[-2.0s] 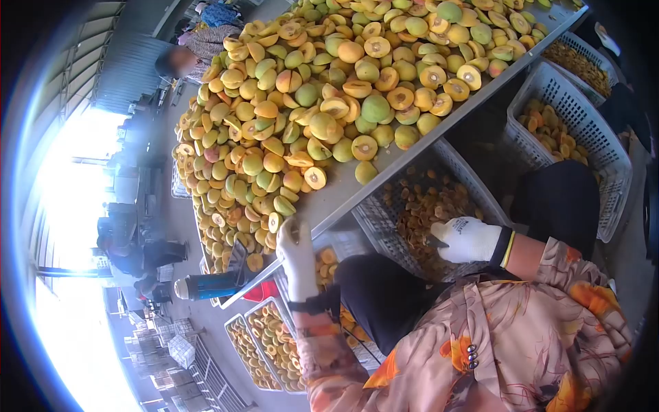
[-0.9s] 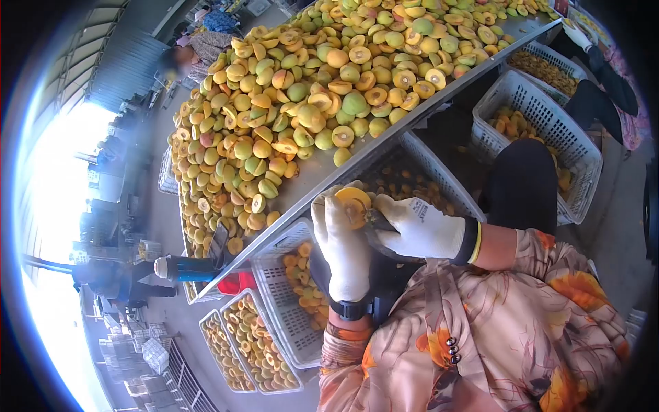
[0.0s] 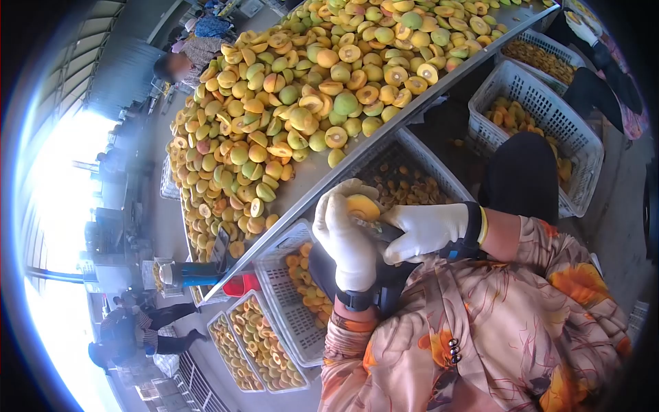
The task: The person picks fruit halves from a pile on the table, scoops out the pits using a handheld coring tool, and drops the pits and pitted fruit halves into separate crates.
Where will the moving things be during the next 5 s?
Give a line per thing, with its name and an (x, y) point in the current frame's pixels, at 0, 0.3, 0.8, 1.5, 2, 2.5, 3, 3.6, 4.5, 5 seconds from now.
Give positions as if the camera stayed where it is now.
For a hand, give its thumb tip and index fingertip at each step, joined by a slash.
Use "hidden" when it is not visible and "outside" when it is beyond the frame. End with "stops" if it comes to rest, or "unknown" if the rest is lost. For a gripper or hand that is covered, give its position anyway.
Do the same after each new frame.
metal loop coring tool: (381, 230) (381, 226) (380, 220) (374, 216) (377, 232) (399, 214) (382, 203) (362, 221) (379, 217) (397, 219)
yellow fruit half: (361, 208) (362, 201) (356, 197) (350, 192) (331, 199) hidden hidden hidden hidden hidden
yellow fruit half: hidden hidden hidden hidden hidden hidden (268, 189) (336, 209) (358, 205) (380, 201)
left hand: (337, 196)/(357, 185) (336, 193)/(356, 179) (333, 188)/(356, 179) (328, 186)/(350, 179) (313, 192)/(336, 185) (268, 227)/(258, 223) (271, 194)/(254, 187) (321, 208)/(327, 199) (335, 192)/(350, 188) (368, 185)/(376, 185)
right hand: (391, 262)/(390, 256) (394, 259)/(396, 257) (389, 249)/(393, 245) (383, 239)/(381, 234) (395, 237)/(381, 231) (409, 220)/(407, 209) (394, 212)/(394, 201) (368, 237)/(368, 225) (391, 226)/(393, 216) (410, 231)/(406, 222)

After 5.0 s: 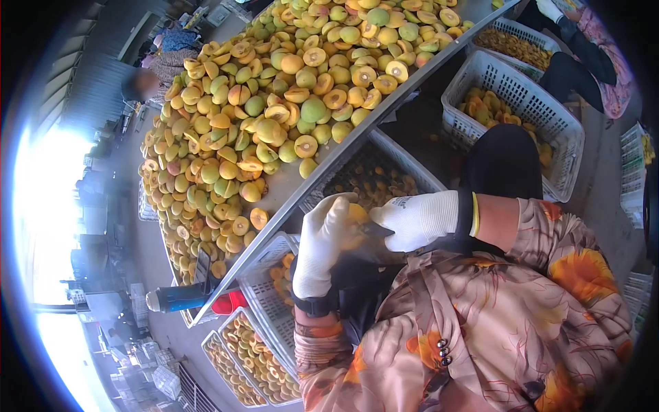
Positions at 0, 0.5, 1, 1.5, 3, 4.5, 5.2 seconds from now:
metal loop coring tool: (375, 231) (363, 232) (359, 222) (362, 229) (327, 237) (374, 209) (356, 235)
yellow fruit half: (355, 214) (343, 214) (339, 204) (346, 208) hidden hidden hidden
yellow fruit half: (258, 218) (258, 218) (258, 218) (258, 218) (297, 230) hidden hidden
yellow fruit half: hidden hidden hidden hidden hidden (269, 131) (313, 228)
left hand: (341, 200)/(350, 197) (312, 202)/(329, 194) (306, 195)/(326, 186) (318, 195)/(340, 187) (278, 225)/(292, 209) (270, 130)/(258, 130) (299, 231)/(304, 207)
right hand: (390, 242)/(385, 232) (372, 259)/(385, 256) (372, 247)/(376, 246) (375, 255)/(376, 253) (331, 250)/(321, 227) (378, 218)/(379, 206) (354, 252)/(352, 231)

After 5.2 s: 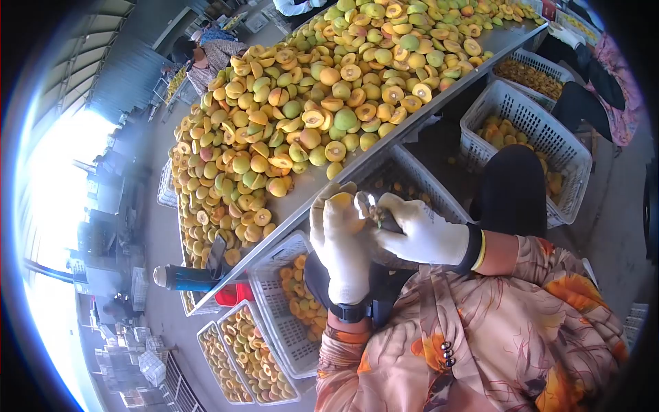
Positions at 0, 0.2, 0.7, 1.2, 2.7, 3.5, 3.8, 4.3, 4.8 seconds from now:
metal loop coring tool: (378, 215) (376, 207) (376, 232) (372, 241) (369, 228) (365, 223) (367, 226) (369, 221) (390, 225)
yellow fruit half: (343, 204) (344, 208) (347, 218) (348, 221) (349, 208) (343, 203) (345, 197) (352, 201) hidden
left hand: (331, 203)/(336, 187) (351, 214)/(351, 198) (320, 216)/(336, 196) (325, 219)/(326, 203) (323, 197)/(340, 189) (313, 193)/(334, 185) (318, 192)/(334, 182) (321, 182)/(356, 182) (278, 241)/(267, 240)
right hand: (375, 230)/(375, 211) (370, 226)/(373, 208) (378, 250)/(381, 240) (368, 252)/(366, 240) (369, 242)/(366, 229) (370, 240)/(362, 233) (366, 242)/(368, 238) (379, 250)/(390, 242) (403, 238)/(399, 228)

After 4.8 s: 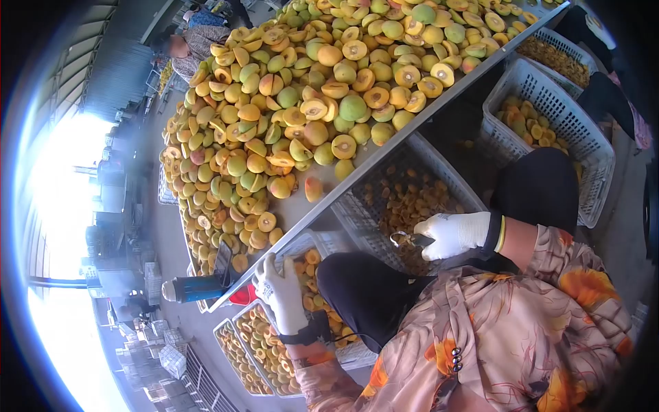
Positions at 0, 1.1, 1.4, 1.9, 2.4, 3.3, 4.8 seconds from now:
metal loop coring tool: (411, 240) (402, 222) (365, 253) (390, 275) (398, 261) (396, 266) (414, 221)
yellow fruit half: (313, 188) (307, 188) (328, 247) (358, 284) (372, 272) (374, 253) hidden
left hand: (286, 258)/(274, 257) (310, 185)/(306, 178) (290, 248)/(321, 213) (318, 277)/(353, 240) (341, 255)/(374, 243) (345, 239)/(366, 227) (349, 145)/(328, 144)
right hand: (426, 256)/(420, 241) (408, 243)/(410, 225) (377, 275)/(371, 249) (395, 287)/(400, 269) (414, 270)/(412, 249) (402, 297)/(415, 296) (419, 232)/(418, 221)

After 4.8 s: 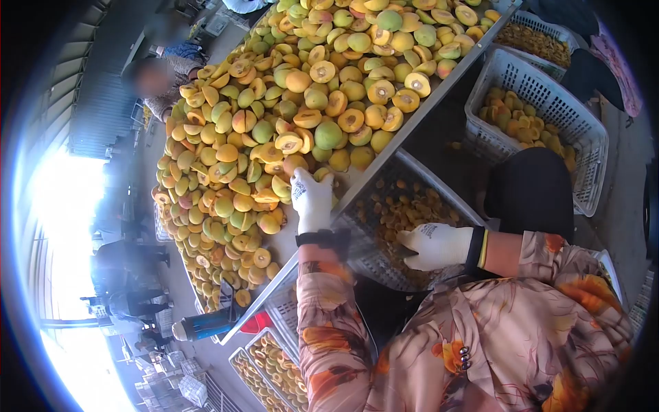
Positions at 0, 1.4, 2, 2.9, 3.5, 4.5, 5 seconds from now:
metal loop coring tool: (404, 248) (390, 314) (390, 316) (401, 257) (372, 301) (386, 318) (392, 299)
yellow fruit half: (322, 176) (366, 319) (368, 304) hidden hidden hidden hidden
yellow fruit half: hidden hidden hidden (270, 219) (343, 303) (357, 312) (365, 297)
left hand: (330, 175)/(308, 176) (332, 313)/(366, 291) (335, 296)/(368, 276) (276, 222)/(256, 217) (325, 315)/(324, 272) (319, 320)/(338, 288) (334, 297)/(347, 272)
right hand: (409, 259)/(408, 247) (402, 337)/(396, 321) (408, 346)/(409, 340) (409, 264)/(410, 252) (373, 318)/(372, 301) (391, 339)/(377, 326) (402, 322)/(393, 302)

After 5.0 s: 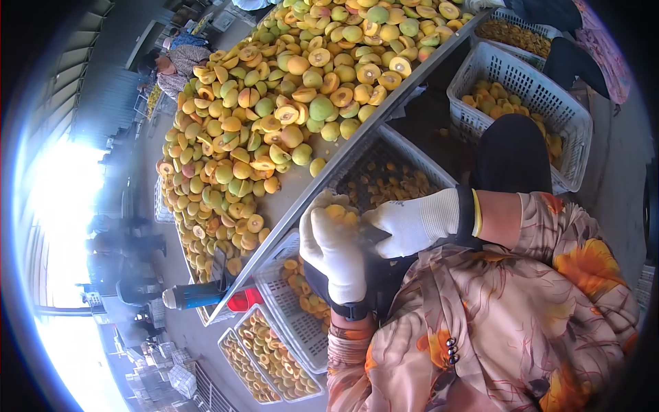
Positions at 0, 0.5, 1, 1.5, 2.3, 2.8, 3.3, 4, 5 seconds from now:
metal loop coring tool: (369, 232) (371, 233) (370, 222) (333, 212) (376, 198) (343, 199) (355, 230) (351, 225) (358, 232)
yellow fruit half: (341, 217) (346, 208) (315, 222) hidden hidden hidden hidden hidden hidden
yellow fruit half: hidden hidden hidden hidden (308, 147) (312, 194) (329, 215) (325, 211) (339, 213)
left hand: (312, 210)/(326, 196) (316, 198)/(338, 186) (289, 207)/(307, 194) (319, 224)/(322, 214) (316, 144)/(290, 145) (288, 201)/(302, 173) (301, 215)/(318, 197) (291, 204)/(317, 191) (309, 201)/(343, 193)
right hand: (378, 252)/(370, 239) (376, 255)/(375, 248) (387, 257)/(389, 251) (336, 230)/(339, 219) (379, 209)/(385, 197) (352, 218)/(352, 199) (353, 244)/(348, 225) (353, 240)/(346, 231) (374, 264)/(385, 259)

